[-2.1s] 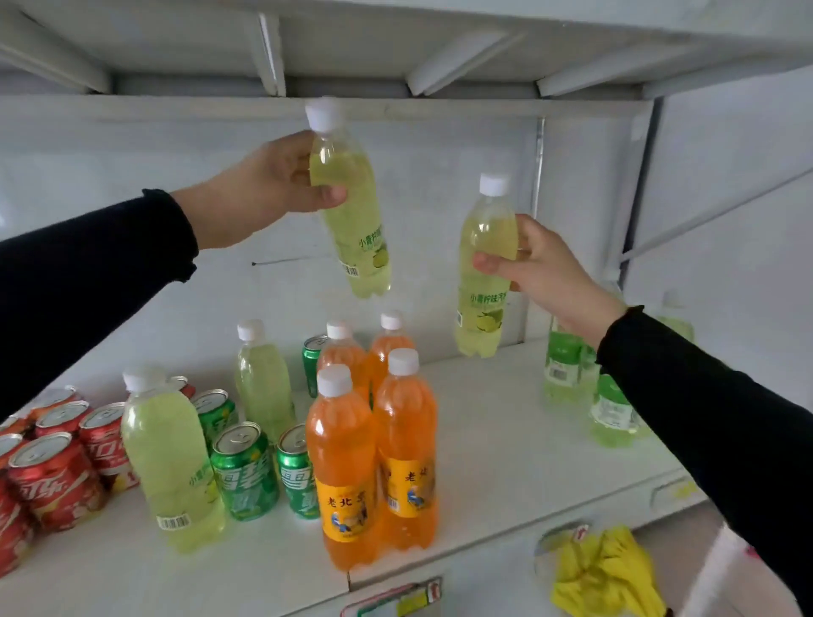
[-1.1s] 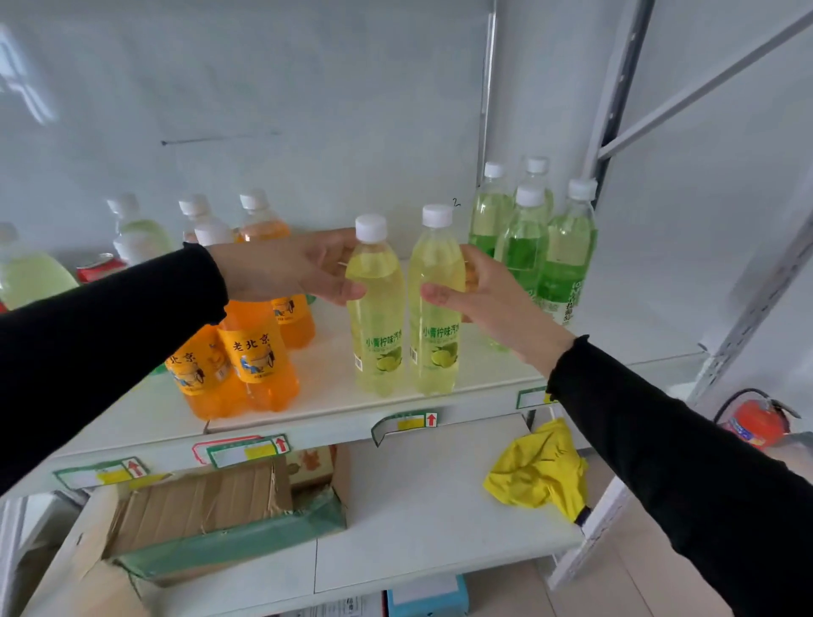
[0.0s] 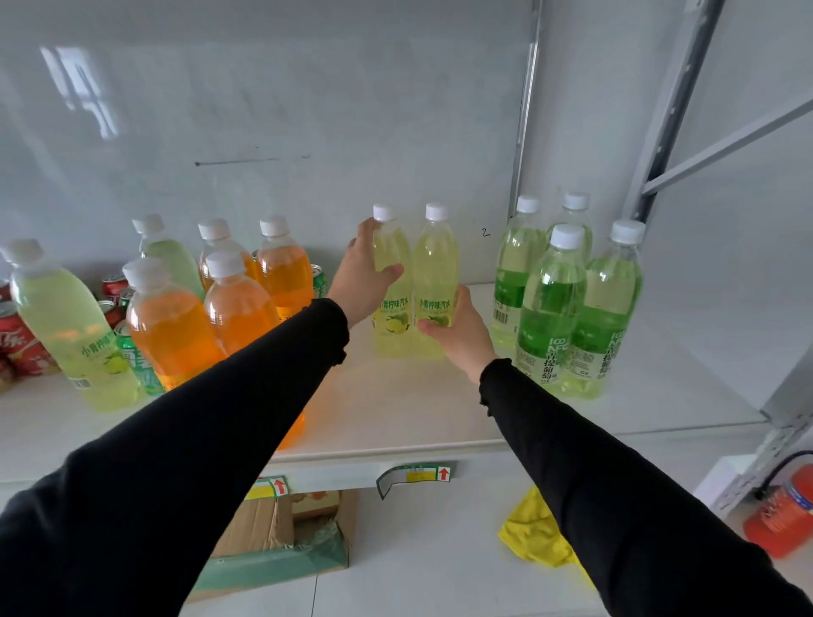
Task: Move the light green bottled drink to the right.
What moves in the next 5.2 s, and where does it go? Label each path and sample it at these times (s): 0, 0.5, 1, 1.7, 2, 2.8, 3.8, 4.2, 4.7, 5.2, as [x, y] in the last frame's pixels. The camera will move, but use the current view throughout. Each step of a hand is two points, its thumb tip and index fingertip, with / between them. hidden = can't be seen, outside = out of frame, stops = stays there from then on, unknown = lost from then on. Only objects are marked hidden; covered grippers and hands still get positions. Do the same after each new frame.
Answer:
light green drink bottle: [391, 282] [395, 282] [378, 261] stops
light green drink bottle: [434, 280] [437, 279] [417, 273] stops
light green drink bottle: [71, 331] [71, 331] [71, 331] [71, 331] [71, 331] [42, 334] outside outside [290, 337] [380, 317]
light green drink bottle: [168, 258] [168, 258] [168, 258] [168, 258] [168, 258] [170, 277] [49, 217] outside [400, 347] [446, 314]
left hand: [400, 267]/[382, 224] [402, 279]/[384, 221] [395, 292]/[397, 235] outside outside/[5, 212] outside/[36, 278] outside outside [282, 314]/[306, 246] [402, 314]/[386, 257]
right hand: [417, 323]/[439, 295] [420, 319]/[443, 291] [422, 302]/[433, 264] [48, 181]/[60, 147] outside/[46, 153] [129, 271]/[192, 238] outside/[54, 194] outside [344, 322]/[411, 281] [413, 309]/[460, 283]

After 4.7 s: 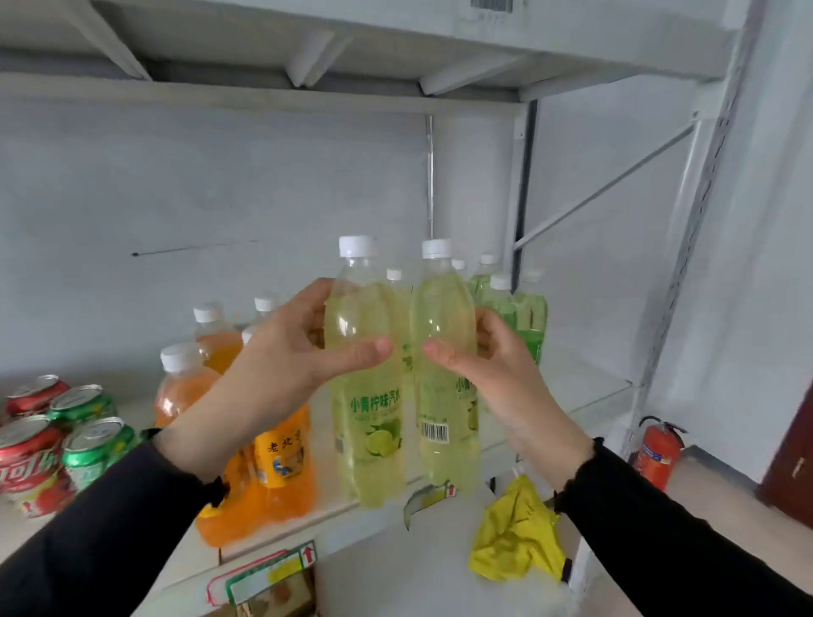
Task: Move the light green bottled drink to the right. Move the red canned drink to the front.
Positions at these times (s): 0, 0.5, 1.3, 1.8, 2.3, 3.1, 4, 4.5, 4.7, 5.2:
light green drink bottle: [366, 375] [380, 363] [377, 374] stops
light green drink bottle: [446, 366] [429, 351] [416, 361] stops
red Coca-Cola can: [30, 467] [30, 467] [30, 467] [30, 467] [30, 467] [30, 467] [30, 462] outside outside outside
left hand: [396, 347]/[375, 303] [408, 353]/[381, 312] [398, 371]/[370, 324] [401, 381]/[348, 316] [304, 497]/[282, 434] outside outside outside outside outside
right hand: [423, 350]/[445, 318] [410, 349]/[435, 325] [419, 420]/[427, 368] [431, 401]/[450, 345] [364, 476]/[360, 417] outside outside/[62, 446] outside/[24, 459] outside outside

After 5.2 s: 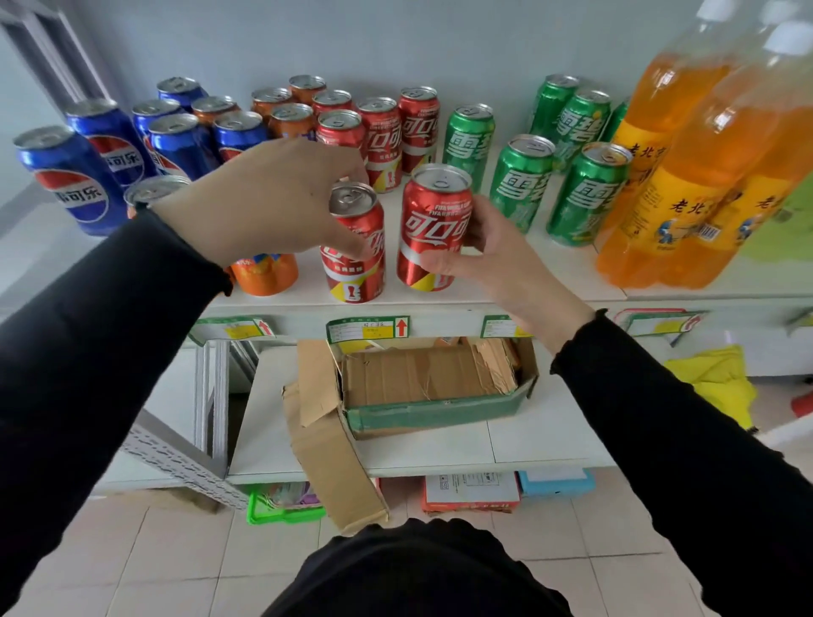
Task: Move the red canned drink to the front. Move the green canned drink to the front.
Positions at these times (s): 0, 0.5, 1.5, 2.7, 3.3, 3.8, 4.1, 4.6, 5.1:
red Coca-Cola can: [353, 244] [334, 237] [330, 250] stops
red Coca-Cola can: [434, 229] [398, 234] [393, 244] stops
green Sprite can: [467, 146] [467, 146] [467, 146] [532, 212] [502, 240] [483, 239] stops
green Sprite can: [521, 183] [521, 183] [519, 183] [646, 262] [586, 244] [542, 237] stops
left hand: [374, 245]/[366, 189] [348, 238]/[355, 173] [470, 134]/[487, 74] [583, 230]/[559, 159] [538, 252]/[525, 197] [511, 248]/[519, 198] [527, 230]/[532, 159] [477, 124]/[492, 88] [547, 112]/[564, 84]
right hand: [416, 262]/[438, 210] [384, 267]/[406, 219] [495, 199]/[555, 159] [611, 288]/[646, 240] [562, 271]/[590, 229] [519, 268]/[551, 217] [596, 179]/[597, 140] [570, 186]/[574, 152] [595, 207]/[601, 177]

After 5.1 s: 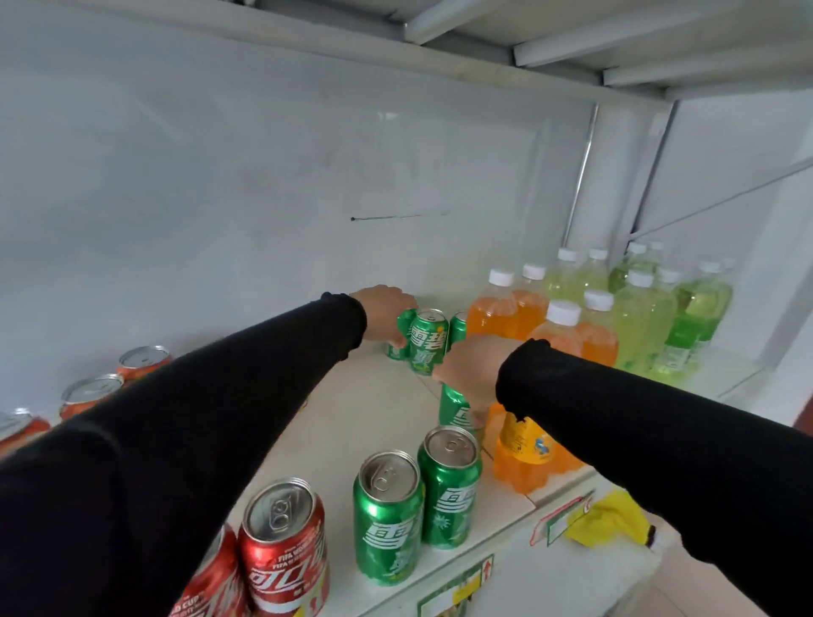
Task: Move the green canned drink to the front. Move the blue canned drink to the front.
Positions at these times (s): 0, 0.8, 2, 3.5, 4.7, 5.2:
red Coca-Cola can: [223, 451] [223, 451] [223, 451] [191, 451] [154, 506] [154, 506]
red Coca-Cola can: [266, 415] [266, 415] [266, 415] [241, 413] [230, 484] [230, 484]
green Sprite can: [460, 407] [411, 404] [417, 416] hidden [400, 428] [400, 428]
green Sprite can: [427, 340] [365, 368] [364, 436] [346, 454] stops
blue Pepsi can: [46, 491] [46, 491] [46, 491] [46, 491] [46, 491] [35, 505]
left hand: [405, 345]/[409, 317] [384, 372]/[371, 340] [380, 435]/[373, 406] [204, 447]/[209, 388] [30, 398]/[59, 368] outside
right hand: [474, 421]/[466, 388] [410, 403]/[416, 360] [408, 422]/[402, 391] [246, 394]/[222, 371] [142, 396]/[140, 365] outside/[28, 441]

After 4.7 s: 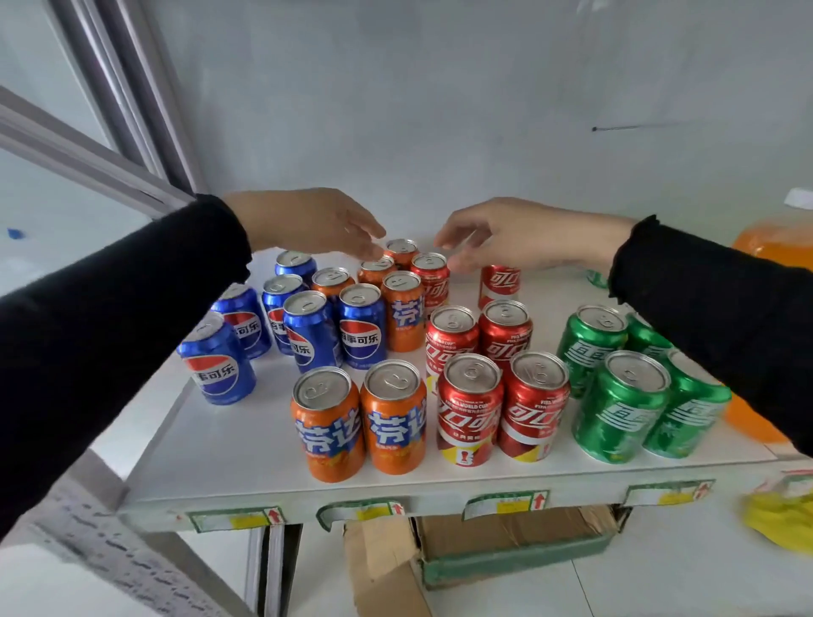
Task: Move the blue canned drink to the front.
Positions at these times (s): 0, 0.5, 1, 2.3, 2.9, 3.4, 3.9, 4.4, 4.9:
blue Pepsi can: [311, 331] [306, 337] [272, 353] [156, 441] [168, 432] stops
blue Pepsi can: [362, 326] [362, 327] [337, 323] [236, 431] stops
blue Pepsi can: [216, 359] [216, 359] [216, 359] [216, 359] [207, 348] [215, 356] [199, 360] stops
blue Pepsi can: [282, 309] [282, 309] [282, 309] [282, 309] [282, 309] [287, 316] [251, 350] [255, 356] [255, 356]
blue Pepsi can: [296, 267] [296, 267] [296, 267] [296, 267] [296, 267] [296, 267] [296, 267] [296, 267] [295, 284]
left hand: [383, 252]/[385, 237] [313, 327]/[315, 292] [292, 344]/[265, 307] [162, 427]/[176, 380] [191, 333]/[213, 285] [215, 359]/[212, 327] [195, 375]/[204, 345] [205, 335]/[208, 308] [241, 299]/[231, 275]
right hand: [445, 263]/[435, 243] [347, 322]/[353, 287] [320, 329]/[322, 285] [209, 464]/[221, 390] [287, 299]/[294, 264] [284, 325]/[277, 287] [248, 368]/[230, 323] [282, 292]/[263, 271] [285, 284]/[296, 256]

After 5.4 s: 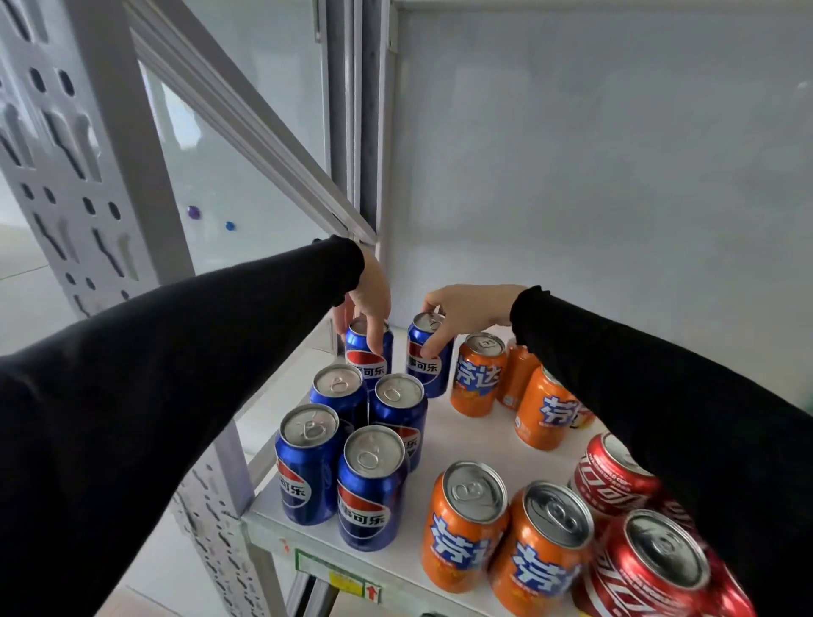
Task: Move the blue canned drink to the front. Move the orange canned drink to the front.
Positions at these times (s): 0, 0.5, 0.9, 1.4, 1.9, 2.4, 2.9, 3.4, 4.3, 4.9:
blue Pepsi can: [429, 355] [418, 366] [421, 374] stops
orange Fanta can: [478, 375] [478, 375] [478, 375] [478, 378] [475, 408] [469, 430] stops
orange Fanta can: [547, 408] [547, 408] [547, 408] [555, 407] [544, 427] [535, 448] stops
orange Fanta can: [517, 375] [517, 375] [517, 375] [517, 375] [517, 375] [517, 375] [517, 375] [521, 370] [491, 379] [486, 376]
orange Fanta can: [558, 338] [558, 338] [558, 338] [558, 338] [558, 338] [558, 338] [558, 338] [551, 350] [540, 388] [539, 388]
left hand: [377, 355]/[375, 326] [369, 373]/[377, 347] [392, 353]/[403, 323] [499, 366]/[506, 327] [502, 404]/[501, 368] [496, 450]/[501, 408] [544, 335]/[540, 313] [526, 365]/[518, 337] [477, 383]/[507, 361] [546, 352]/[564, 314]
right hand: [420, 352]/[426, 323] [408, 381]/[406, 346] [448, 325]/[435, 294] [555, 402]/[550, 357] [538, 414]/[548, 379] [522, 461]/[536, 421] [613, 351]/[616, 335] [548, 342]/[562, 315] [542, 403]/[523, 361] [679, 338]/[671, 314]

